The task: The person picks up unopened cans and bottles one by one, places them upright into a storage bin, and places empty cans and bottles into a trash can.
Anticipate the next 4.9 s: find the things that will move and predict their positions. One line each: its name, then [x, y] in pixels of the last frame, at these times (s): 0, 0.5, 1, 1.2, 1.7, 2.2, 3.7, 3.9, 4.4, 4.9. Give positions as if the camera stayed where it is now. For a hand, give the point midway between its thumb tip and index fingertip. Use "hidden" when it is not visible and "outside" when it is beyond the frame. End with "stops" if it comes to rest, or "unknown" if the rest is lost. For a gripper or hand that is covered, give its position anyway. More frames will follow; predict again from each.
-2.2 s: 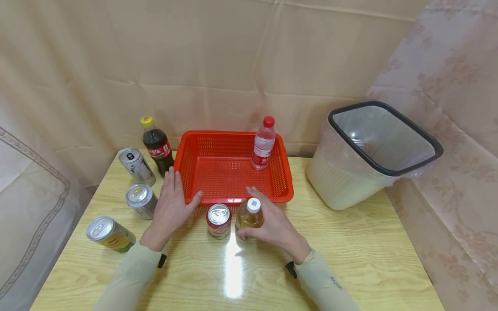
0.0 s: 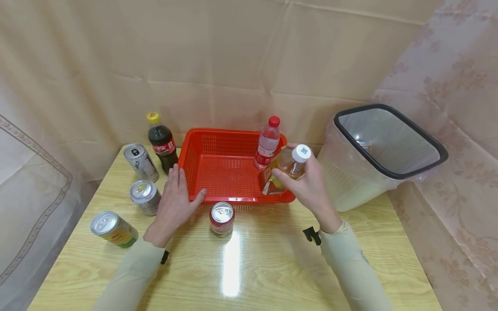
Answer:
amber tea bottle with white cap: [283, 170] [280, 160] [272, 163] [271, 164] stops
right hand: [280, 159] [277, 146] [269, 151] [268, 152] [265, 155] [265, 154] [285, 184] unknown

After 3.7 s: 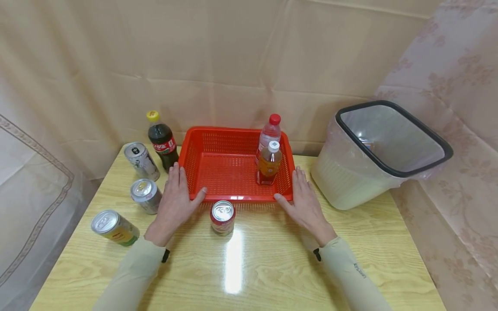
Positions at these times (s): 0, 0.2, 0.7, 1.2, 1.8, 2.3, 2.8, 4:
red soda can: [223, 218] [223, 218] [223, 218] [223, 218] [223, 218] [223, 218] [226, 217] [233, 227]
left hand: [194, 178] [194, 178] [194, 177] [185, 182] [193, 191] [222, 203] [235, 214] [244, 226]

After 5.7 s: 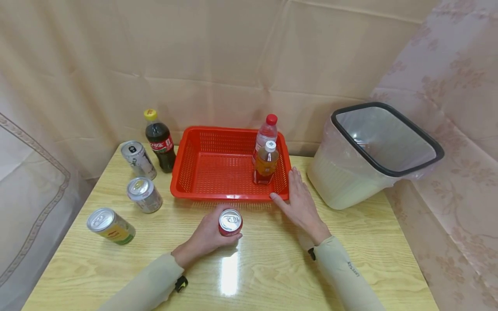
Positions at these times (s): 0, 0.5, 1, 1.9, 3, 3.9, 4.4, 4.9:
red soda can: [230, 225] [232, 223] [238, 214] [266, 176] [273, 177] [272, 181] stops
left hand: [239, 223] [242, 221] [249, 212] [276, 172] [279, 173] [275, 178] [273, 179] [271, 174]

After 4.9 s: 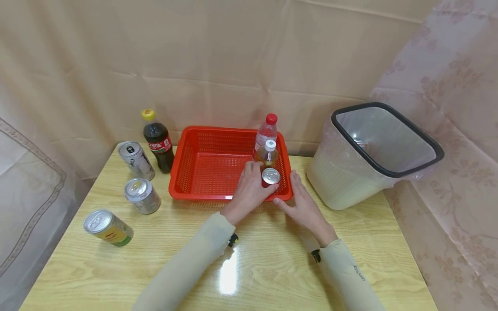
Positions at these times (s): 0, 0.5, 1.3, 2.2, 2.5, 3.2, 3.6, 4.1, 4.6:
left hand: [271, 175] [248, 168] [189, 170] [116, 183] [101, 190] [103, 205] [115, 209] [116, 214] [111, 215]

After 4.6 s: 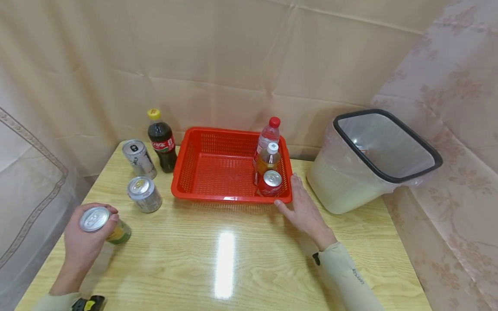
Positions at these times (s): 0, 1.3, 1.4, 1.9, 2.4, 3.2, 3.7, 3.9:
yellow and green can: [107, 225] [149, 209] [158, 204] [199, 187] [225, 158] [242, 142] stops
left hand: [114, 213] [160, 200] [170, 197] [206, 177] [234, 146] [251, 129] [256, 134] [255, 137]

